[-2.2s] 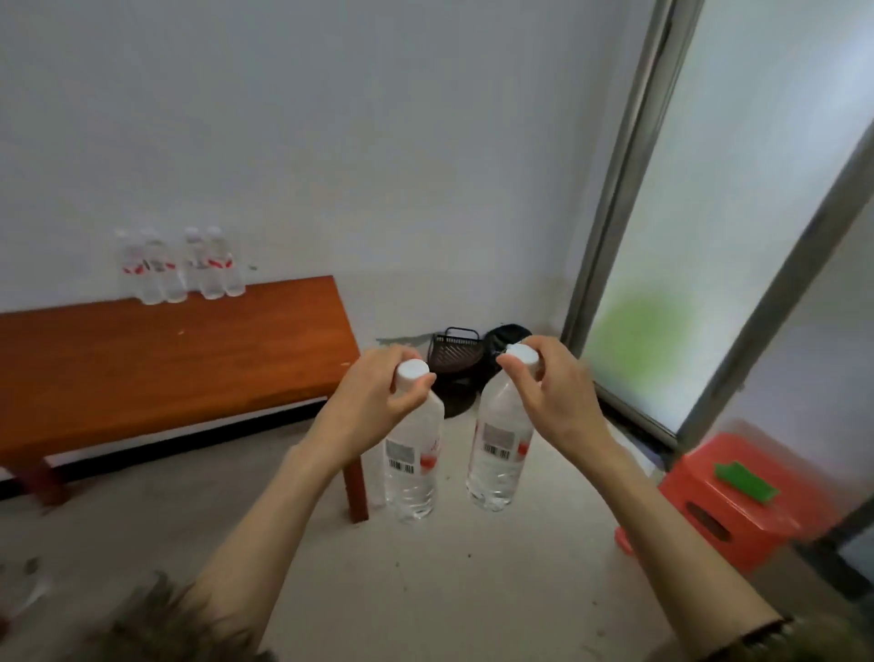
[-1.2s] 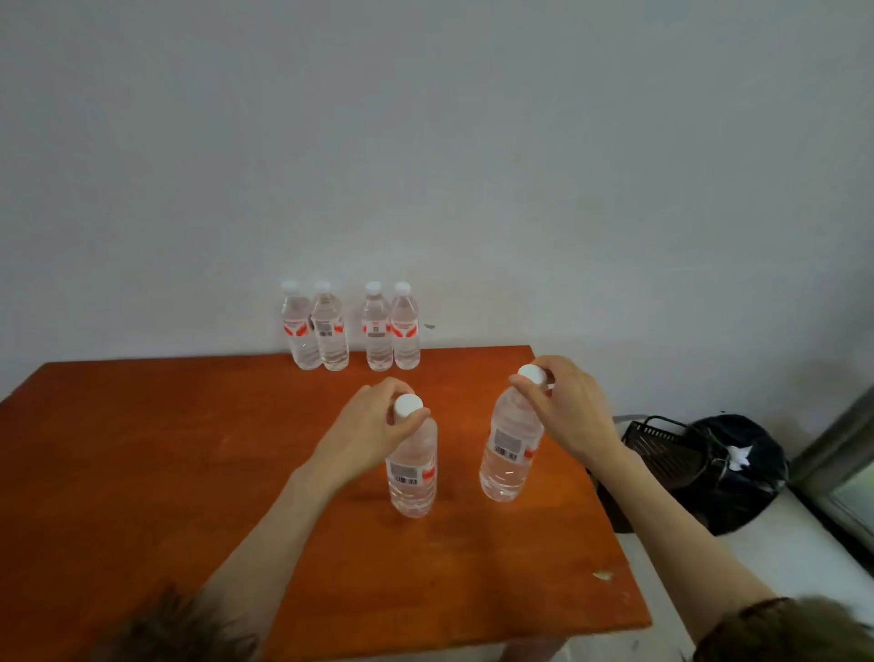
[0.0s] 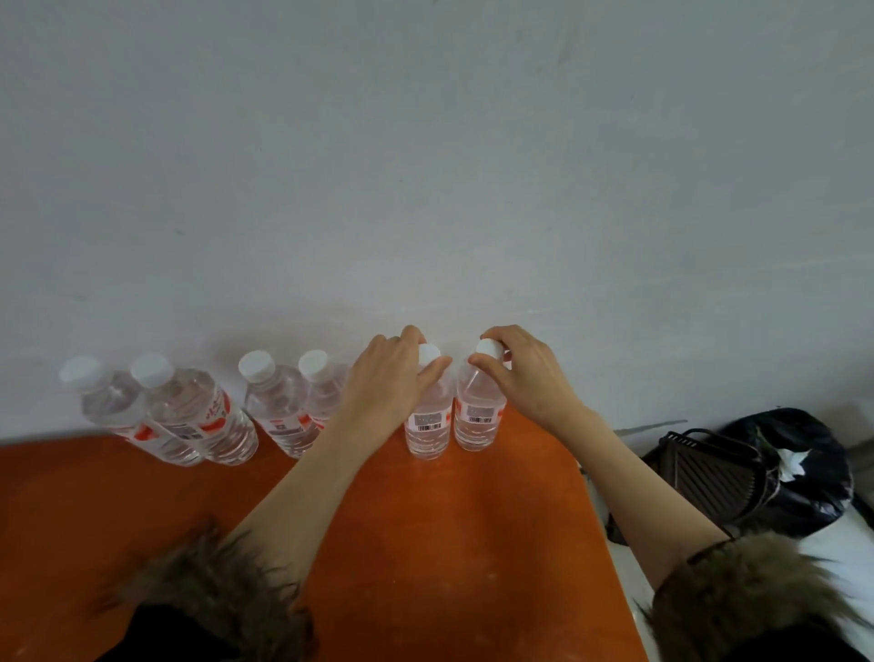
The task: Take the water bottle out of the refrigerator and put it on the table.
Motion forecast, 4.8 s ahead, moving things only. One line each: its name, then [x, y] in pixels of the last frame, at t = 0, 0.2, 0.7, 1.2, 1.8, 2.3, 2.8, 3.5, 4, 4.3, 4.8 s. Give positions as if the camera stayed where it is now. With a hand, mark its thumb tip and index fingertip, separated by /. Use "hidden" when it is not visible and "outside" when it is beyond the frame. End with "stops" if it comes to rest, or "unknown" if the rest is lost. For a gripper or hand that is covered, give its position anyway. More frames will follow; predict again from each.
left hand: [449, 349]/[421, 339] [456, 360]/[426, 347] [491, 504]/[490, 437] unknown
right hand: [470, 355]/[481, 342] [471, 361]/[481, 344] [584, 488]/[598, 421] unknown

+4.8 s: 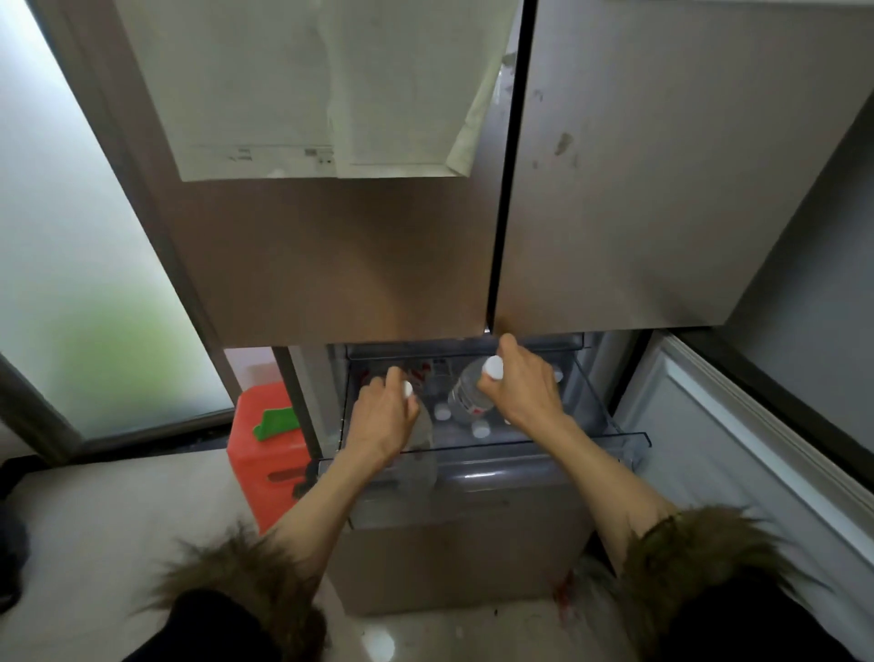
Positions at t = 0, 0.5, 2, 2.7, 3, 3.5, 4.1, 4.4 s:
clear water bottle with red label: [414, 440] [407, 394] hidden hidden hidden hidden hidden hidden
clear water bottle with red label: [472, 389] [504, 398] hidden hidden hidden hidden hidden hidden
left hand: [410, 393]/[398, 384] [409, 341]/[395, 322] unknown
right hand: [486, 369]/[499, 357] [496, 348]/[516, 334] unknown

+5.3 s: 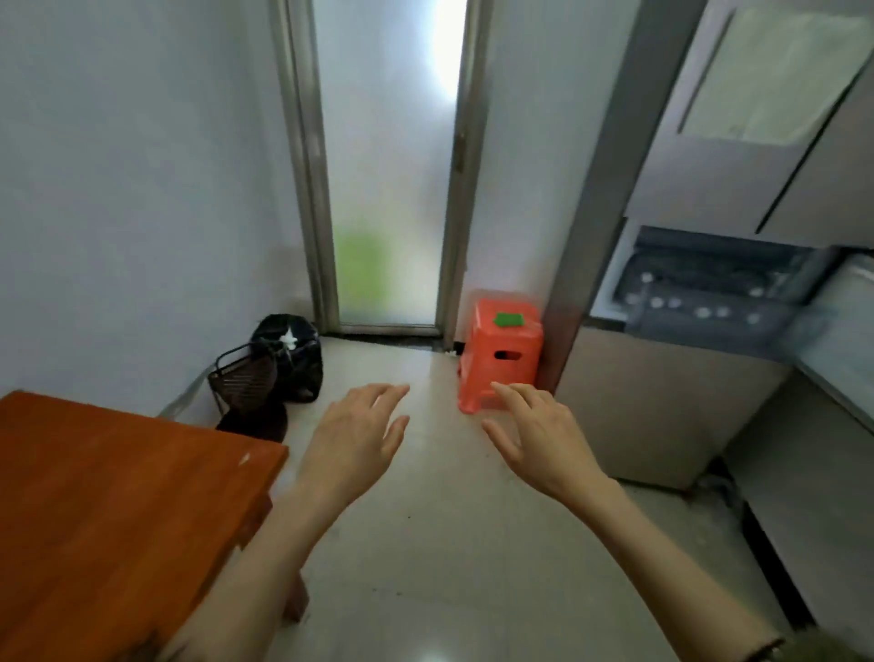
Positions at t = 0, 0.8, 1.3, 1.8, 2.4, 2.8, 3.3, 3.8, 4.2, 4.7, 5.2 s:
clear water bottle with red label: hidden [647, 271] [647, 271] [648, 273] [632, 285] [655, 270] [676, 252] [704, 275] [687, 282] [701, 267] [736, 223]
clear water bottle with red label: hidden [704, 290] [704, 290] [705, 290] [706, 294] [725, 283] [742, 278] [747, 280] [746, 282] [749, 271] [785, 235]
left hand: [407, 415]/[404, 390] [683, 294]/[684, 280] [680, 271]/[675, 265] [663, 280]/[643, 278] [655, 293]/[625, 303] [667, 273]/[643, 280] [677, 249]/[668, 248] [712, 258]/[695, 255] [704, 283]/[680, 270] [718, 271]/[699, 249] [754, 224]/[739, 192]
right hand: [481, 416]/[490, 375] [745, 306]/[752, 293] [739, 274]/[740, 269] [704, 299]/[707, 305] [705, 308]/[707, 312] [730, 292]/[735, 296] [743, 263]/[748, 268] [746, 264]/[750, 267] [738, 284]/[743, 274] [742, 272]/[750, 255] [779, 231]/[793, 207]

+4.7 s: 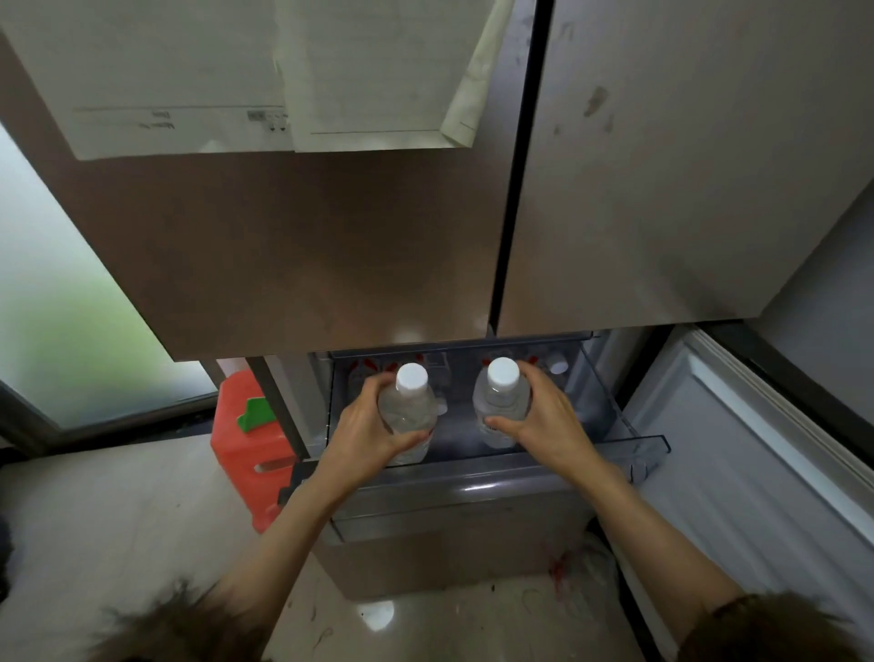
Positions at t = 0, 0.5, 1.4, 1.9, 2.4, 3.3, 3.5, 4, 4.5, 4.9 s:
clear water bottle with red label: [408, 415] [327, 451] hidden hidden hidden hidden hidden hidden hidden hidden
clear water bottle with red label: [501, 404] [494, 430] hidden hidden hidden hidden hidden hidden hidden hidden
left hand: [432, 430]/[399, 372] [372, 459]/[294, 366] unknown
right hand: [482, 417]/[500, 362] [465, 443]/[498, 348] unknown

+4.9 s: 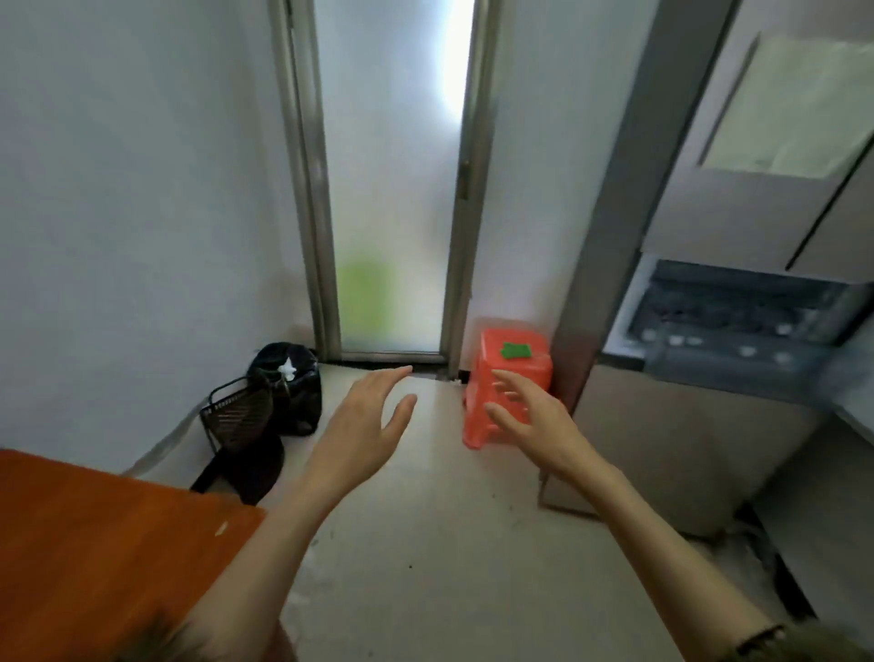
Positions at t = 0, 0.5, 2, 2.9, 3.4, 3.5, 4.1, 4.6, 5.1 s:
clear water bottle with red label: hidden hidden [698, 325] [718, 312] [758, 317] [757, 320] [755, 317] [770, 302] [804, 260]
clear water bottle with red label: hidden hidden [749, 333] [767, 323] [781, 311] [779, 311] [767, 312] [793, 306] [846, 267]
left hand: [412, 393]/[412, 362] [675, 367]/[674, 349] [710, 334]/[692, 332] [729, 327]/[712, 321] [763, 301]/[753, 296] [762, 302]/[750, 296] [764, 308]/[749, 304] [779, 296]/[767, 286] [809, 236]/[792, 225]
right hand: [483, 404]/[488, 369] [759, 373]/[760, 348] [754, 334]/[755, 335] [780, 334]/[781, 332] [786, 302]/[786, 302] [780, 303]/[780, 300] [759, 299]/[759, 291] [789, 303]/[784, 293] [834, 253]/[831, 243]

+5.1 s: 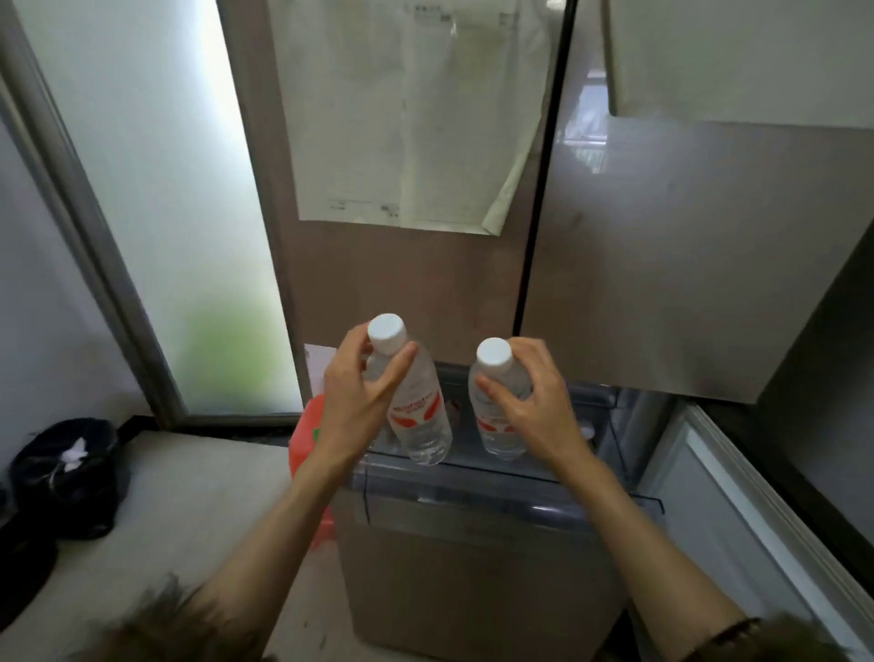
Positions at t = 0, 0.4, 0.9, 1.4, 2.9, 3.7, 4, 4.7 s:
clear water bottle with red label: [411, 393] outside hidden hidden hidden hidden hidden hidden
clear water bottle with red label: [500, 401] [79, 614] hidden hidden outside hidden hidden hidden
left hand: [414, 349]/[396, 326] outside unknown
right hand: [472, 376]/[484, 353] [26, 522]/[58, 484] unknown

